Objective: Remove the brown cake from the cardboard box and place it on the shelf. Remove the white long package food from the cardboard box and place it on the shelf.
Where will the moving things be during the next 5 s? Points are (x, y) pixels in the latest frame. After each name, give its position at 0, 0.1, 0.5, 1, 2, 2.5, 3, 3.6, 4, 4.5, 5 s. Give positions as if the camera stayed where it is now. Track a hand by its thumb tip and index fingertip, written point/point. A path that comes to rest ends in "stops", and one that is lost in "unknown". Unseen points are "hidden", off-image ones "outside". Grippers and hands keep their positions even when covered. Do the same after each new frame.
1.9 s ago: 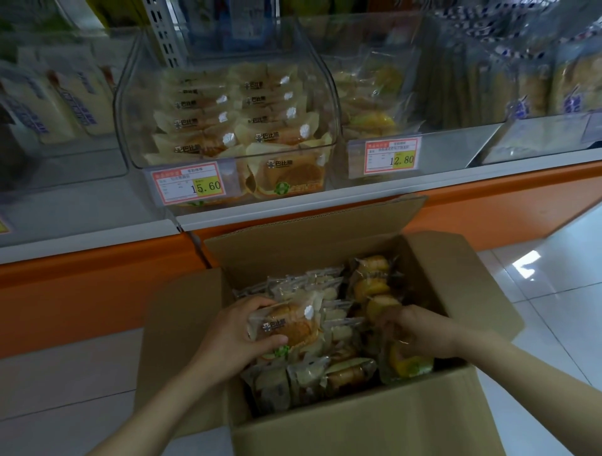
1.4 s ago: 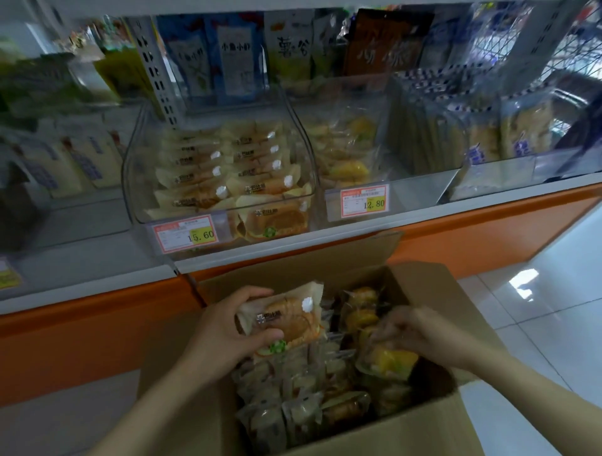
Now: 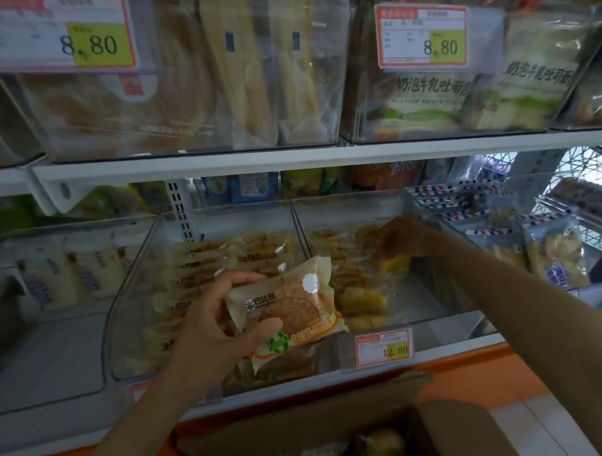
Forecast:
brown cake in printed wrapper: (287, 312) (286, 309) (277, 298) (200, 229) (193, 254) stops
yellow cake in clear wrapper: (395, 260) (392, 255) (384, 254) (384, 249) stops
left hand: (279, 324)/(266, 281) (277, 322)/(265, 279) (269, 309)/(255, 268) (199, 237)/(189, 212) (145, 385)/(161, 358) outside outside outside outside outside outside
right hand: (382, 259)/(383, 252) (382, 246)/(384, 243) (370, 245)/(373, 235) (271, 263)/(265, 235) (275, 411)/(261, 405) outside outside outside outside outside outside

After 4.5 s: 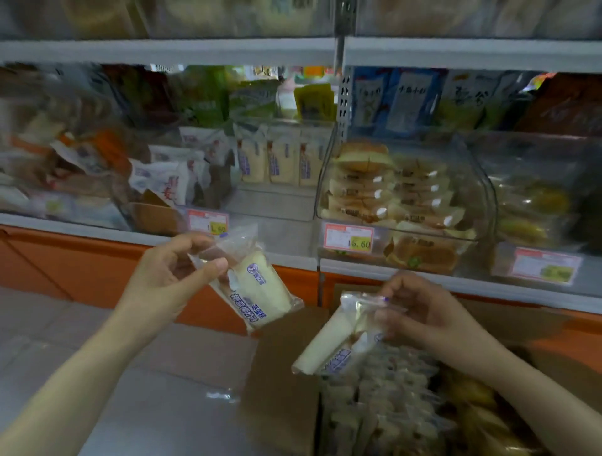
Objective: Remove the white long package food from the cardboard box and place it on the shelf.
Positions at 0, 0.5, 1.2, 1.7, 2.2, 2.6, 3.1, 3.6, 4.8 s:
long white cake packet: (250, 282) (126, 179) (129, 162) (234, 160) (241, 179) (246, 182) stops
long white cake packet: (340, 337) (231, 143) (246, 167) (249, 155) (249, 155) (249, 155) (249, 155) (249, 155) hidden
brown cake in printed wrapper: outside outside outside outside outside outside outside outside (405, 384)
left hand: (225, 263)/(224, 250) (113, 158)/(113, 142) (122, 137)/(120, 121) (179, 133)/(185, 108) (185, 176)/(191, 147) (192, 199)/(191, 162) (291, 382)/(306, 371) (314, 389)/(323, 377) (416, 392)/(425, 365)
right hand: (376, 313)/(381, 306) (256, 126)/(260, 119) (245, 148)/(257, 128) (236, 158)/(249, 146) (236, 171)/(260, 158) (240, 175)/(271, 159) (308, 296)/(307, 297) outside/(401, 447) (488, 413)/(482, 391)

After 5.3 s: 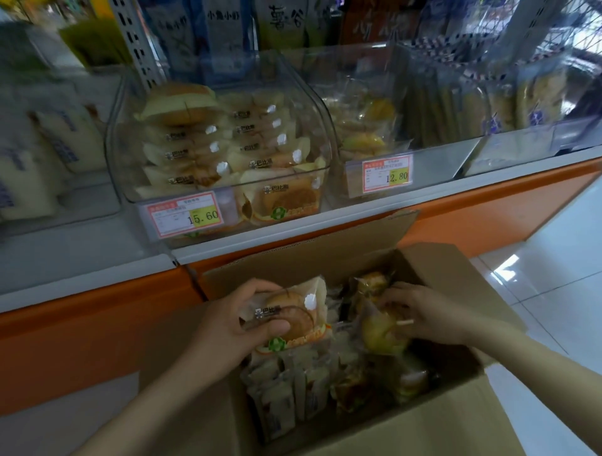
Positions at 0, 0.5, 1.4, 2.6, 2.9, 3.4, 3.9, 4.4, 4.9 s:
brown cake in printed wrapper: (287, 318) (183, 109) (184, 126) stops
yellow cake in clear wrapper: (381, 331) (335, 154) (421, 81) (387, 121) (390, 115) stops
yellow cake in clear wrapper: (388, 330) (388, 330) (388, 330) (388, 330) (388, 330) (388, 330) (419, 303) (448, 255) (442, 86)
yellow cake in clear wrapper: (371, 307) (371, 307) (371, 307) (371, 307) (371, 307) (371, 307) (371, 307) (376, 277) (379, 110)
left hand: (291, 325)/(285, 290) (188, 98)/(169, 66) (364, 141)/(361, 101) (358, 140)/(357, 115) (332, 261)/(349, 247) (304, 298)/(310, 260) (366, 294)/(358, 271) (366, 277)/(365, 260) (333, 128)/(332, 94)
right hand: (389, 333)/(374, 309) (351, 146)/(345, 105) (422, 75)/(410, 52) (386, 97)/(380, 69) (385, 224)/(377, 225) (380, 295)/(377, 294) (430, 288)/(432, 285) (472, 238)/(468, 236) (443, 59)/(436, 59)

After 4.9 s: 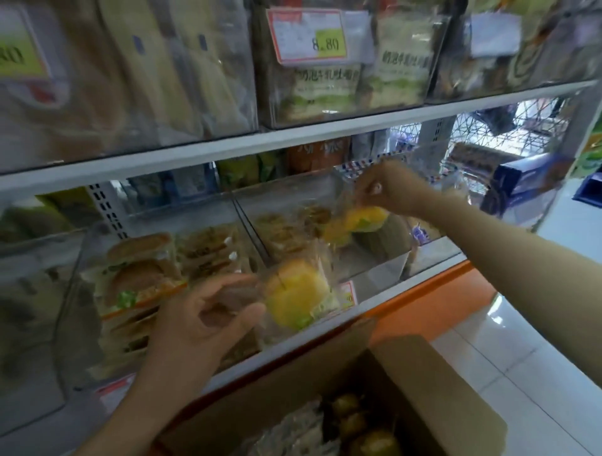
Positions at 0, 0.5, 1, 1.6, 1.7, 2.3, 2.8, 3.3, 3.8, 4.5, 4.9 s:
yellow cake in clear wrapper: (365, 218) (350, 249) (350, 241) stops
yellow cake in clear wrapper: (297, 293) (292, 244) (362, 222) (369, 259) (370, 259) (364, 260) stops
yellow cake in clear wrapper: (376, 445) (376, 445) (376, 445) (376, 445) (376, 445) (376, 445) (359, 442) outside outside outside (300, 455)
left hand: (262, 312)/(259, 279) (261, 256)/(259, 236) (346, 220)/(337, 210) (354, 258)/(345, 247) (354, 255)/(345, 241) (279, 452)/(275, 399) outside/(299, 413) outside/(300, 448) outside outside (288, 455)/(283, 427)
right hand: (361, 197)/(356, 197) (336, 231)/(332, 230) (396, 208)/(394, 189) (388, 230)/(390, 202) (389, 230)/(391, 203) (364, 443)/(355, 424) (362, 434)/(351, 416) outside outside outside outside

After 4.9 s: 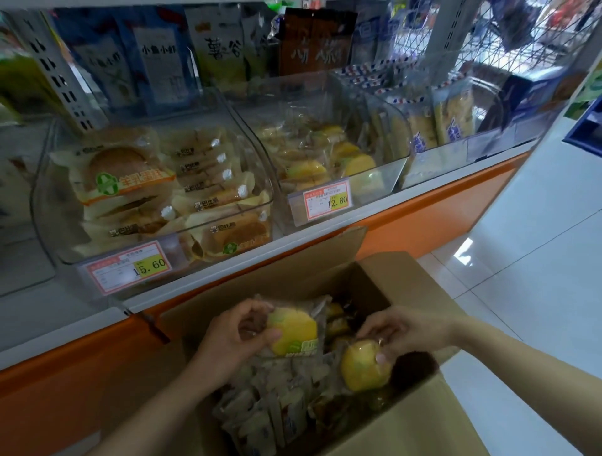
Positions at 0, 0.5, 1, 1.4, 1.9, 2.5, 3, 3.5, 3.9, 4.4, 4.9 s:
yellow cake in clear wrapper: (293, 331) (291, 254) (293, 243) (296, 171) (279, 92) (255, 96) stops
yellow cake in clear wrapper: (364, 365) (377, 112) (368, 162) (364, 142) (364, 142) (364, 142) (373, 144) (371, 152) (373, 152) (367, 171) (367, 171)
left hand: (281, 332)/(276, 312) (272, 258)/(269, 233) (273, 247)/(270, 223) (276, 179)/(268, 154) (291, 169)/(263, 116) (291, 166)/(264, 111) (339, 131)/(342, 130) (338, 146)/(336, 145) (346, 142)/(340, 138) (347, 143)/(335, 159) (283, 263)/(288, 235)
right hand: (372, 354)/(354, 337) (395, 107)/(378, 86) (370, 156)/(348, 148) (365, 110)/(347, 90) (302, 82)/(299, 79) (271, 94)/(280, 62) (370, 149)/(358, 144) (379, 147)/(364, 138) (378, 145)/(364, 135) (375, 146)/(363, 134) (331, 281)/(326, 279)

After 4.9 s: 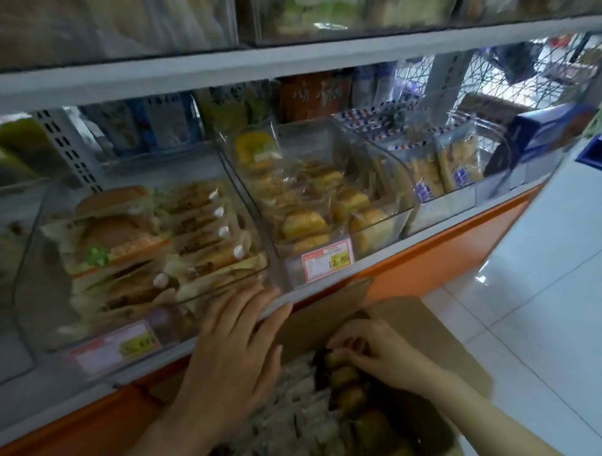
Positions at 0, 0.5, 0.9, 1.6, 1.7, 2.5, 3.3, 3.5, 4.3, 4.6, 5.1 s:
long white cake packet: hidden outside (294, 422) (213, 441) (180, 441) outside outside outside outside outside outside
left hand: (279, 340)/(285, 303) (242, 390)/(243, 342) (290, 432)/(285, 405) (181, 452)/(179, 429) outside/(134, 439) outside outside outside outside outside outside
right hand: (333, 347)/(328, 343) (322, 417)/(317, 412) (291, 404)/(286, 396) (289, 433)/(292, 434) (272, 426)/(284, 424) outside outside outside outside outside outside/(233, 449)

